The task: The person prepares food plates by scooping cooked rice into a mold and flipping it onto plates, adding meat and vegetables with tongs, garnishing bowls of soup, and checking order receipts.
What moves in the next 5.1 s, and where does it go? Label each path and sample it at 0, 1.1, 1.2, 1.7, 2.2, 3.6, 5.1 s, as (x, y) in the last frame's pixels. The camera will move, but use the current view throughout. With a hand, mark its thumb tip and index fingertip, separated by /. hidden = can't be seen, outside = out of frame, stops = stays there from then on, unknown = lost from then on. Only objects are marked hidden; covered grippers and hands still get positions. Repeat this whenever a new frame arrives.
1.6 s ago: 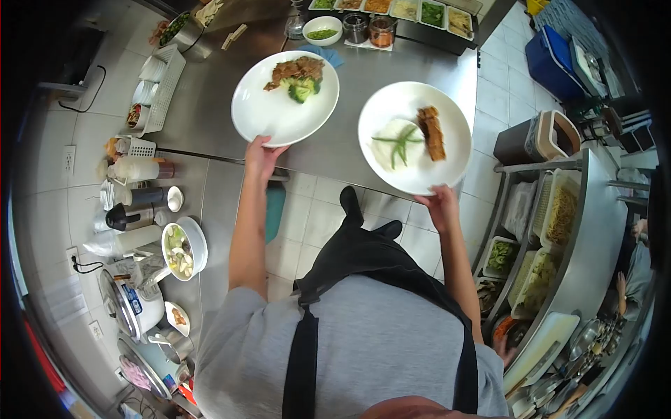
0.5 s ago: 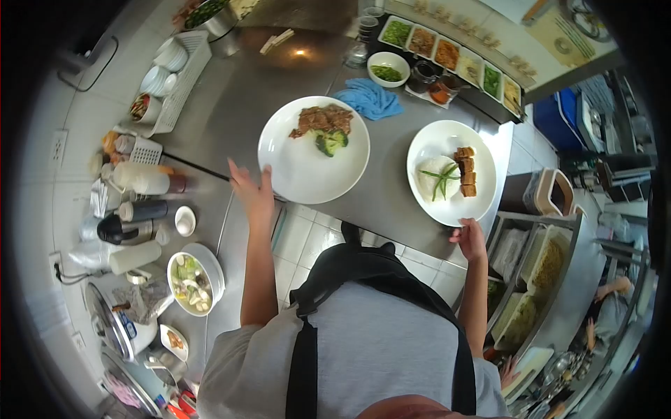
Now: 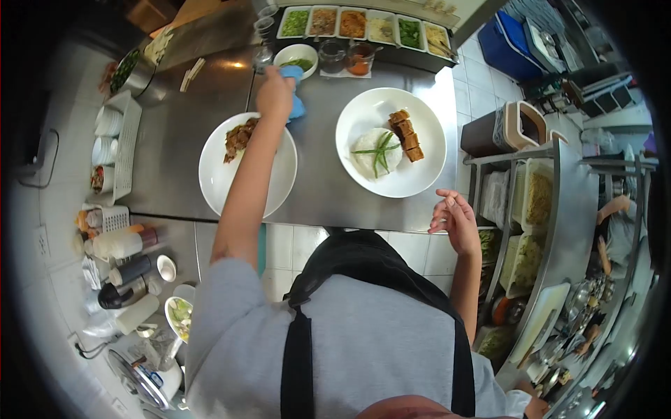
white plate with rice, green beans and pork: (390, 141) (387, 143) (387, 144) (387, 145) (385, 143) (368, 139) (368, 139)
blue cloth: (294, 92) (438, 136) (458, 199) (372, 91) (399, 102) (199, 258) (199, 258)
dark sauce squeeze bottle: (131, 270) (131, 270) (131, 270) (131, 270) (131, 270) (131, 270) (424, 163)
left hand: (287, 78)/(276, 72) (346, 116)/(343, 108) (344, 115)/(341, 110) (337, 139)/(333, 130) (336, 128)/(331, 117) (169, 346)/(160, 346) (355, 346)/(353, 341)
right hand: (448, 196)/(435, 186) (443, 158)/(440, 150) (466, 193)/(464, 185) (386, 88)/(378, 82) (410, 101)/(407, 100) (138, 300)/(119, 270) (438, 180)/(418, 150)

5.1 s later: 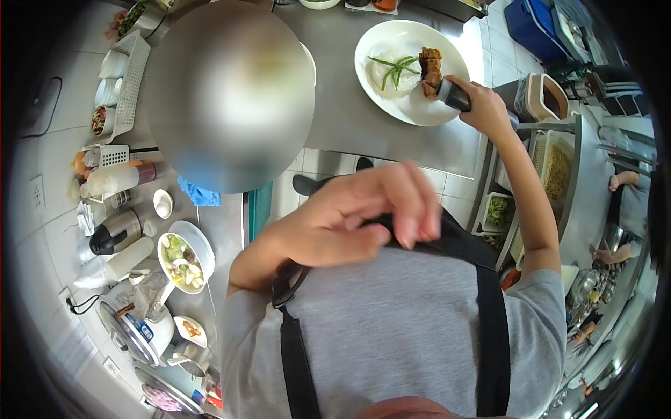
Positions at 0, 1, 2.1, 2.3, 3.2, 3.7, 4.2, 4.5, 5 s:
dark sauce squeeze bottle: (453, 94) (111, 201) (125, 212) stops
silver foil pouch with clip: (150, 293) (150, 293) (150, 293) (146, 301) (67, 264) (144, 72) (161, 79) stops
small white sauce cup: hidden hidden hidden (120, 115) (150, 126) stops
left hand: (395, 251)/(396, 238) (146, 317)/(143, 321) (131, 318)/(120, 327) (126, 317)/(124, 327) (41, 278)/(44, 287) (99, 125)/(107, 117) (126, 120)/(131, 116) stops
right hand: (468, 112)/(448, 77) (112, 235)/(92, 215) (115, 132)/(122, 116) (111, 124)/(110, 121) (106, 218)/(100, 214) (142, 63)/(148, 40) (149, 72)/(157, 48) stops

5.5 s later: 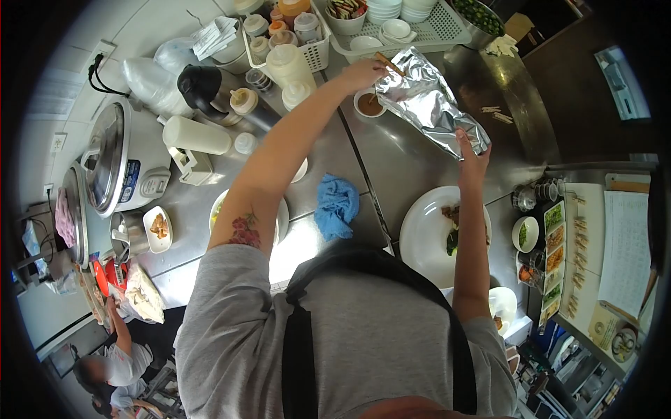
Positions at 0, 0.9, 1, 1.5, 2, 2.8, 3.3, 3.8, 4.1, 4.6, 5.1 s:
blue cloth: (337, 206) (337, 206) (337, 206) (337, 206) (337, 206) (334, 193) (337, 193) (339, 200) (356, 211) stops
silver foil pouch with clip: (430, 102) (417, 20) (319, 15) (151, 228) (167, 205) stops
wooden clothespin: (503, 118) (513, 116) (514, 116) (518, 115) (583, 283) hidden hidden hidden hidden hidden hidden
wooden clothespin: (491, 109) (491, 109) (491, 109) (491, 109) (491, 109) (491, 113) (491, 115) (511, 161) (565, 206) (565, 188) hidden
left hand: (386, 77)/(387, 73) outside outside/(156, 5) (117, 220)/(112, 227) (125, 195)/(122, 192) (355, 209)/(342, 212) (368, 216)/(345, 213) (358, 226)/(351, 212) (387, 235)/(379, 215) (405, 223)/(399, 211) (406, 218)/(405, 209)
right hand: (459, 133)/(473, 128) (493, 110)/(493, 93) (497, 111)/(498, 98) (527, 128)/(530, 125) (585, 291)/(587, 292) (582, 293)/(588, 292) (521, 130)/(524, 114) (536, 178)/(541, 176) (592, 245)/(597, 239) (586, 214)/(587, 214) (586, 244)/(588, 240)

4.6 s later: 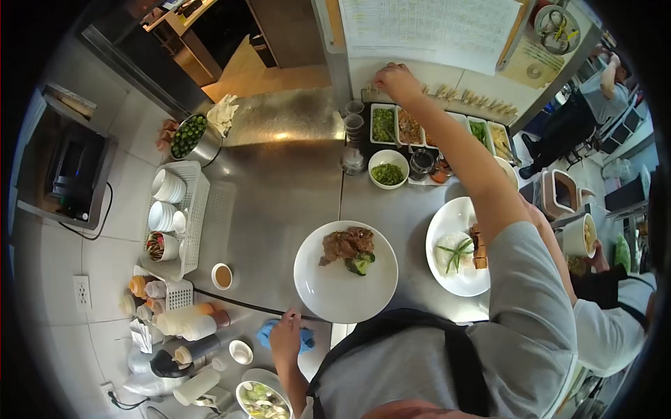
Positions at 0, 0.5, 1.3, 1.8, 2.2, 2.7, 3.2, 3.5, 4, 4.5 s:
white plate with meat and broccoli: (346, 271) (346, 271) (346, 271) (346, 271) (346, 271) (346, 271) (348, 270) (365, 267) (386, 258) (383, 259)
white plate with rice, green beans and pork: (461, 247) (461, 247) (448, 247) (448, 252) (431, 254) (336, 234) (267, 177) (265, 158) stops
wooden clothespin with marking: hidden (418, 89) (497, 215) (501, 206) (475, 196) (367, 168) (279, 126) (269, 115) (262, 119) (262, 119)
left hand: (297, 316)/(293, 311) (301, 307)/(302, 299) (430, 293)/(425, 281) (428, 292)/(423, 274) (405, 306)/(397, 283) (320, 290)/(313, 271) (264, 214)/(261, 205) (268, 187)/(267, 180) (268, 254)/(240, 247) (254, 354)/(227, 343)
right hand: (378, 83)/(380, 81) (418, 85)/(416, 80) (507, 214)/(510, 212) (518, 205)/(517, 204) (493, 190)/(492, 193) (370, 207)/(377, 175) (394, 257)/(395, 246) (409, 248)/(410, 239) (419, 239)/(418, 218) (290, 350)/(271, 341)

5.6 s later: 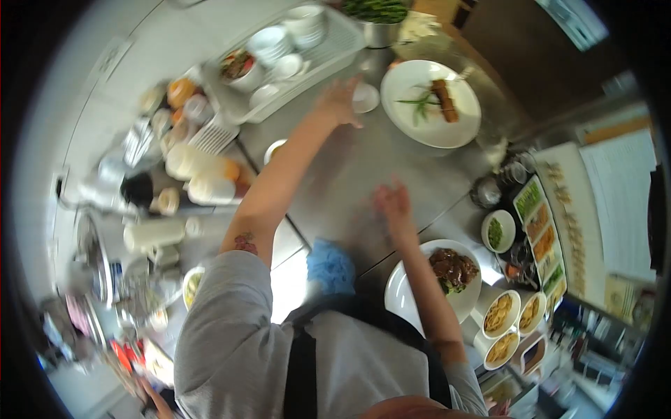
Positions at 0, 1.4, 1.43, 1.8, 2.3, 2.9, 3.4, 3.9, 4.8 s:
white bowl of vegetable soup: (194, 287) (217, 298) (217, 298) (255, 279) (373, 197) (394, 172) stops
left hand: (356, 121)/(358, 75) (179, 305)/(188, 287) (179, 303)/(188, 286) (201, 271)/(219, 251) (320, 173)/(339, 162) (333, 157)/(337, 148) (170, 335)/(171, 336) (111, 312)/(121, 310) (99, 324)/(102, 325)
right hand: (384, 196)/(390, 179) (233, 283)/(231, 273) (237, 283)/(233, 272) (297, 273)/(292, 253) (429, 194)/(422, 177) (450, 176)/(449, 165) (331, 267)/(325, 258) (202, 339)/(195, 323) (180, 359)/(174, 353)

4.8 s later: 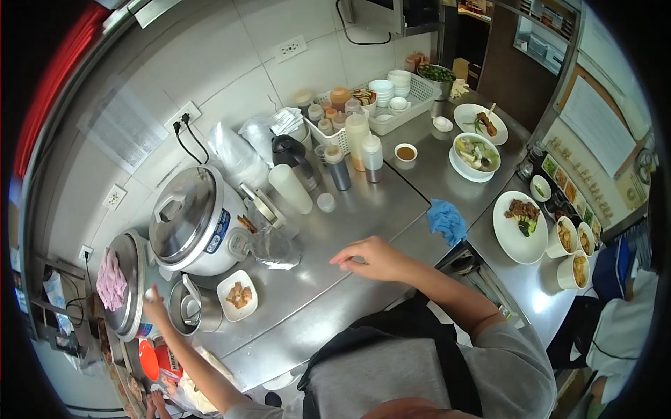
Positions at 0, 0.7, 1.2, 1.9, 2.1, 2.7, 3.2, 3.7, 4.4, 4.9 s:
white rice paddle: (150, 295) (390, 187) (490, 139) (485, 139) (484, 139) (483, 138) (483, 140) (444, 156) (162, 321) hidden
left hand: (153, 284)/(152, 293) (431, 249)/(419, 231) (457, 223)/(457, 211) (455, 225)/(456, 212) (454, 226)/(455, 213) (454, 226)/(455, 213) (454, 226)/(455, 213) (462, 183)/(459, 178) (167, 331)/(175, 331) (141, 281)/(139, 280)
right hand: (345, 266)/(335, 262) (412, 218)/(402, 205) (505, 152)/(502, 145) (499, 151)/(495, 145) (499, 151)/(495, 145) (498, 150)/(494, 145) (499, 152)/(495, 144) (472, 173)/(463, 158) (346, 320)/(326, 315) (434, 235)/(436, 235)

